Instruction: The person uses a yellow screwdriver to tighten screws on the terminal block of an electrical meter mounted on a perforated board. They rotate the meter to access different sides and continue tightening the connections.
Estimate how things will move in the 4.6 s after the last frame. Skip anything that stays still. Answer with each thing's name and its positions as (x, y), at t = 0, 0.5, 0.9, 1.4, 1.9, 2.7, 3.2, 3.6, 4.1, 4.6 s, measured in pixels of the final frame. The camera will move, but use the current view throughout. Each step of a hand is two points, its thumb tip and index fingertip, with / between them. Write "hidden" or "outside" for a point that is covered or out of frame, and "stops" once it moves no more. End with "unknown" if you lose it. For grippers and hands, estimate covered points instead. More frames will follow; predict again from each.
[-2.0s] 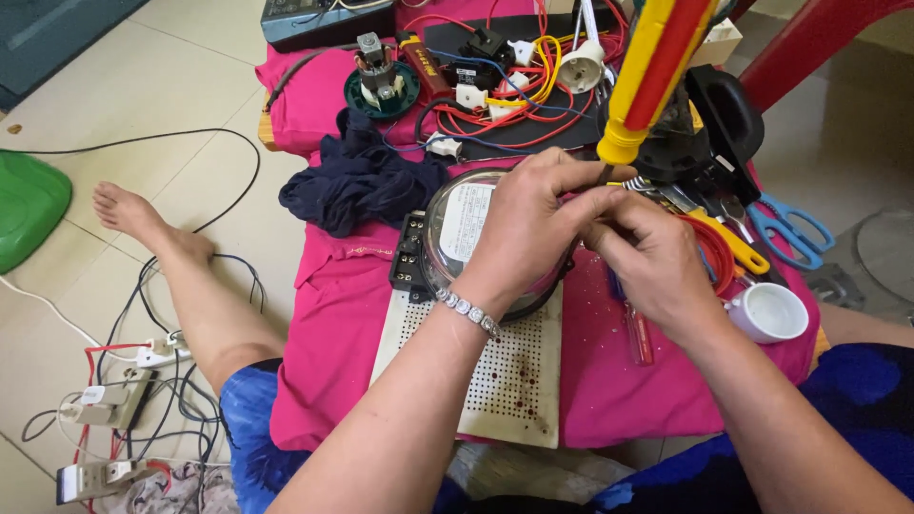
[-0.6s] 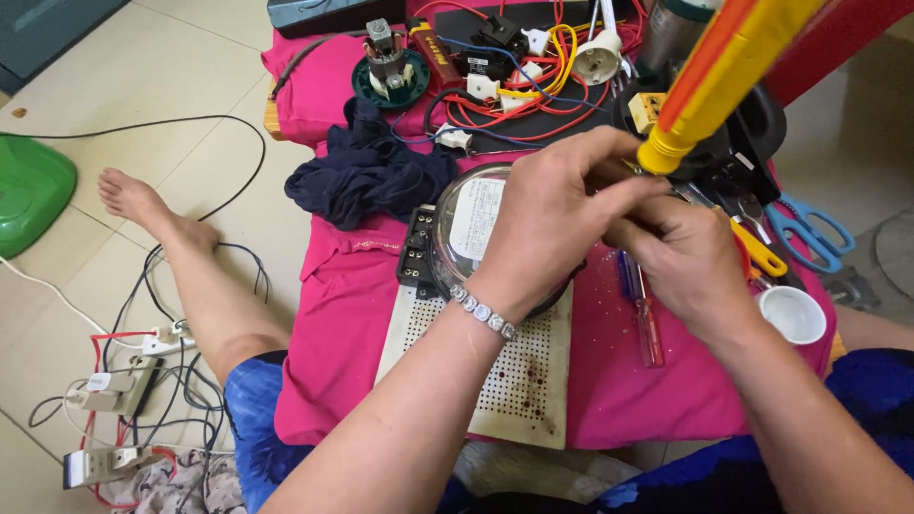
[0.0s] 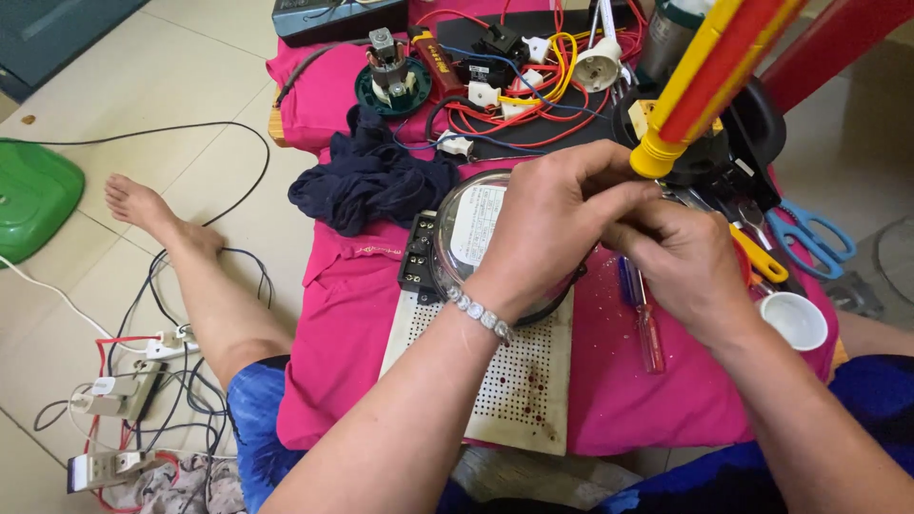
yellow and red screwdriver: (668, 136) (667, 139) (670, 147) (686, 143) (771, 153) (447, 84) (447, 100) stops
left hand: (640, 196)/(644, 180) (646, 205)/(646, 172) (638, 204)/(647, 196) (644, 204)/(654, 176) (708, 204)/(720, 172) (451, 141)/(450, 122) (442, 155)/(443, 135) stops
right hand: (612, 234)/(609, 223) (620, 240)/(612, 224) (620, 241)/(610, 222) (621, 234)/(625, 229) (688, 217)/(672, 224) (444, 180)/(442, 176) (438, 186)/(436, 181) stops

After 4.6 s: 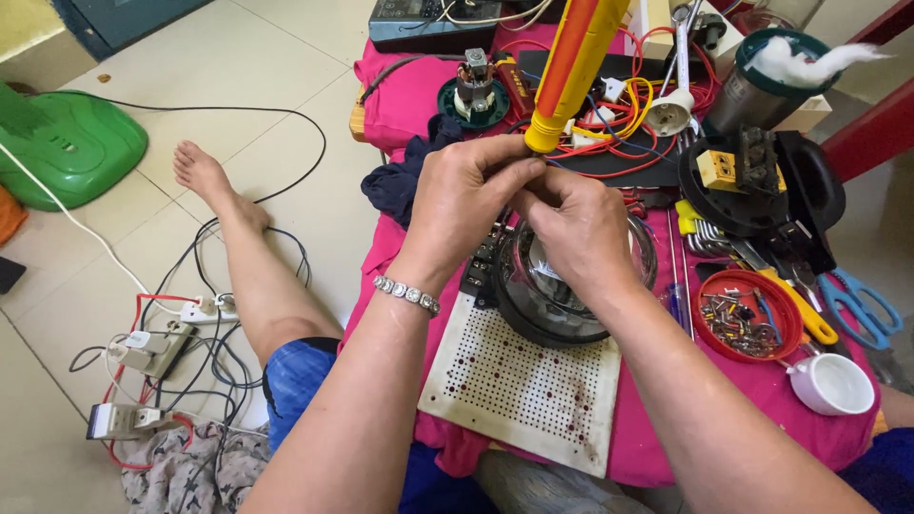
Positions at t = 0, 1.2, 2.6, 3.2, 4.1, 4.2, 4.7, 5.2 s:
yellow and red screwdriver: (548, 119) (536, 126) (537, 113) (515, 97) (535, 101) (533, 96) (528, 104) (533, 111)
left hand: (536, 165)/(542, 147) (555, 164)/(544, 131) (609, 126)/(568, 132) (579, 61)/(557, 89) (597, 106)/(568, 119) (594, 77)/(541, 69) (578, 123)/(553, 134) (603, 113)/(572, 121)
right hand: (516, 192)/(512, 187) (509, 219)/(509, 217) (490, 225)/(514, 236) (507, 227)/(517, 220) (498, 217)/(508, 222) (509, 216)/(517, 222) (494, 226)/(498, 223) (500, 224)/(499, 228)

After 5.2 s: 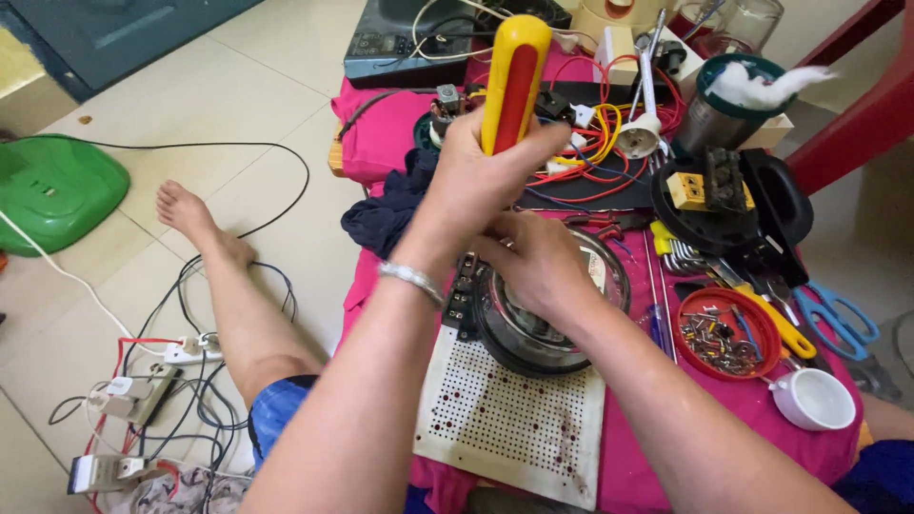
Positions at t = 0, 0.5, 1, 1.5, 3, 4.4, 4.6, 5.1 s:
yellow and red screwdriver: (503, 136) (506, 127) (530, 116) (742, 179) (642, 271) (615, 273) (621, 261) (675, 252)
electric meter on perforated board: (530, 347) (530, 347) (530, 347) (528, 337) (537, 340) (533, 306) (536, 298) (519, 253)
left hand: (566, 137)/(538, 145) (563, 111)/(538, 129) (584, 125)/(561, 64) (473, 268)/(455, 258) (495, 260)/(465, 248) (421, 212)/(440, 237) (422, 212)/(444, 238) (387, 228)/(424, 219)
right hand: (478, 244)/(479, 247) (481, 239)/(496, 243) (484, 214)/(477, 207) (708, 235)/(690, 222) (633, 317)/(620, 329) (598, 287)/(595, 292) (601, 285)/(611, 278) (675, 267)/(648, 273)

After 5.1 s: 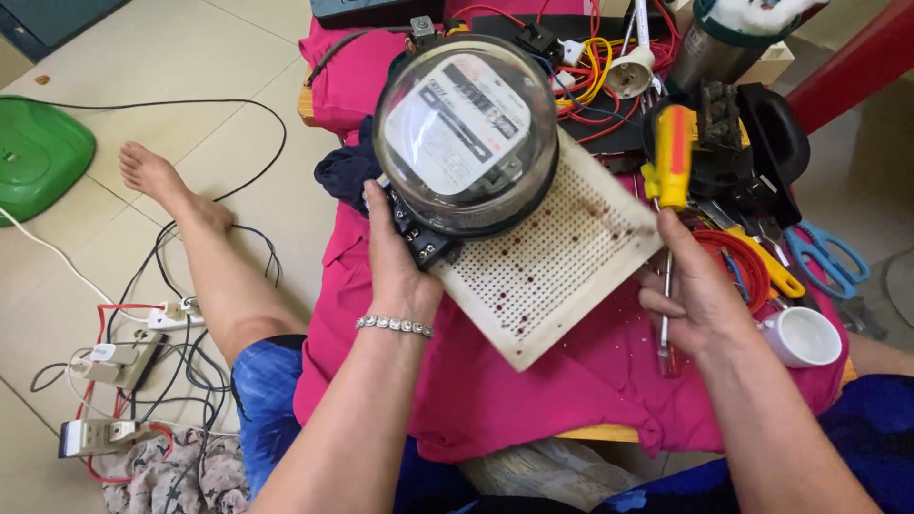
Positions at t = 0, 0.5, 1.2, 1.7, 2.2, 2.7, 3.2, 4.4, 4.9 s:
yellow and red screwdriver: (671, 203) (648, 201) (605, 191) (610, 181) (612, 198) (620, 199) (612, 196) (607, 262) (630, 254)
electric meter on perforated board: (507, 207) (507, 217) (518, 272) (516, 273) (518, 271) (518, 273) (519, 274) (513, 257) (514, 257)
left hand: (368, 187)/(409, 178) (378, 199)/(409, 205) (394, 223)/(430, 224) (394, 222)/(431, 222) (397, 222)/(436, 225) (395, 221)/(433, 221) (397, 223)/(435, 224) (411, 208)/(417, 234) (411, 212)/(417, 235)
right hand: (671, 218)/(643, 227) (608, 226)/(618, 232) (631, 224)/(624, 213) (634, 214)/(628, 207) (638, 228)/(633, 223) (646, 228)/(637, 231) (638, 231)/(630, 219) (611, 276)/(587, 279) (631, 268)/(604, 276)

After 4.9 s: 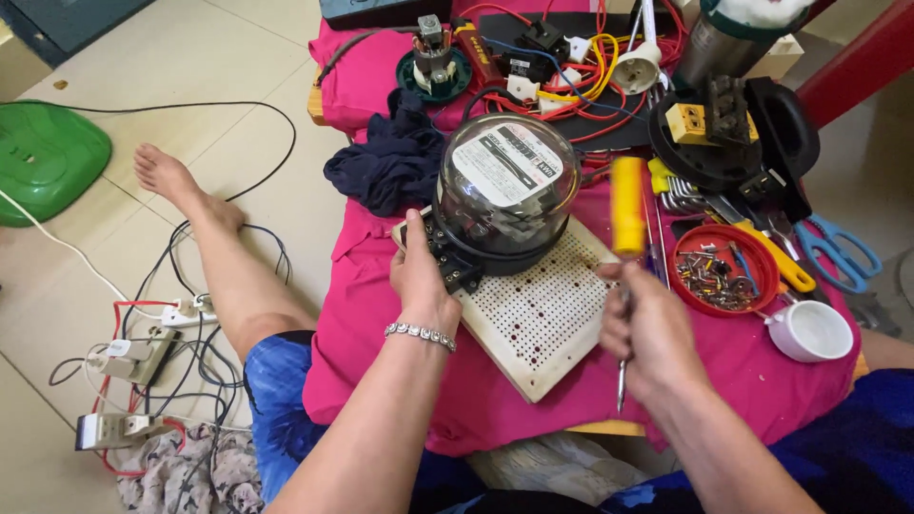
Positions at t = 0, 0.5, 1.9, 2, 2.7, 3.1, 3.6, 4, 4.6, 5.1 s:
yellow and red screwdriver: (628, 250) (646, 240) (450, 251) (457, 228) (600, 250) (595, 253) (572, 264) (610, 251) (580, 248) (563, 306)
electric meter on perforated board: (514, 256) (510, 226) (555, 214) (551, 211) (539, 207) (543, 208) (540, 207) (543, 203) (541, 208) (542, 201)
left hand: (410, 212)/(417, 236) (406, 212)/(427, 231) (442, 240)/(475, 247) (439, 240)/(471, 235) (469, 231)/(455, 232) (472, 228)/(458, 230) (461, 226)/(456, 230) stops
right hand: (630, 263)/(604, 272) (645, 269)/(623, 276) (447, 265)/(433, 274) (479, 253)/(463, 265) (594, 255)/(575, 257) (592, 258)/(570, 261) (571, 269)/(552, 276) (633, 284)/(610, 282) (597, 279)/(584, 280) (602, 331)/(586, 326)

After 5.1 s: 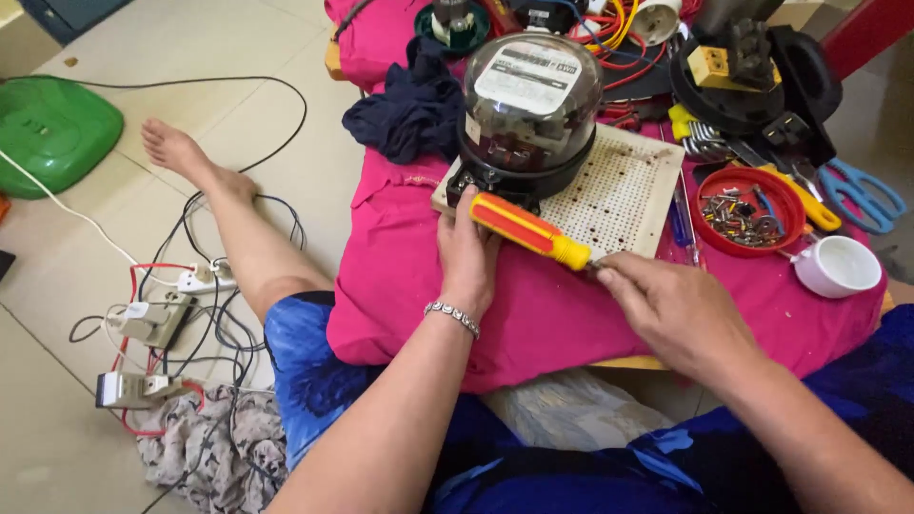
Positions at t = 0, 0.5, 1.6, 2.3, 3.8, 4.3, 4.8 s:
yellow and red screwdriver: (576, 256) (599, 222) (664, 190) (687, 182) (691, 189) (612, 205) (633, 172)
electric meter on perforated board: (553, 158) (550, 160) (530, 159) (539, 164) (519, 159) (539, 107) (562, 94)
left hand: (472, 183)/(468, 191) (464, 194)/(471, 191) (453, 167)/(450, 189) (459, 209)/(453, 212) (423, 197)/(425, 206) (483, 179)/(494, 202) (532, 191)/(543, 223)
right hand: (615, 277)/(598, 276) (637, 242)/(629, 235) (633, 218)/(644, 227) (634, 198)/(645, 196) (693, 176)/(667, 187) (654, 193)/(577, 190) (601, 147)/(617, 139)

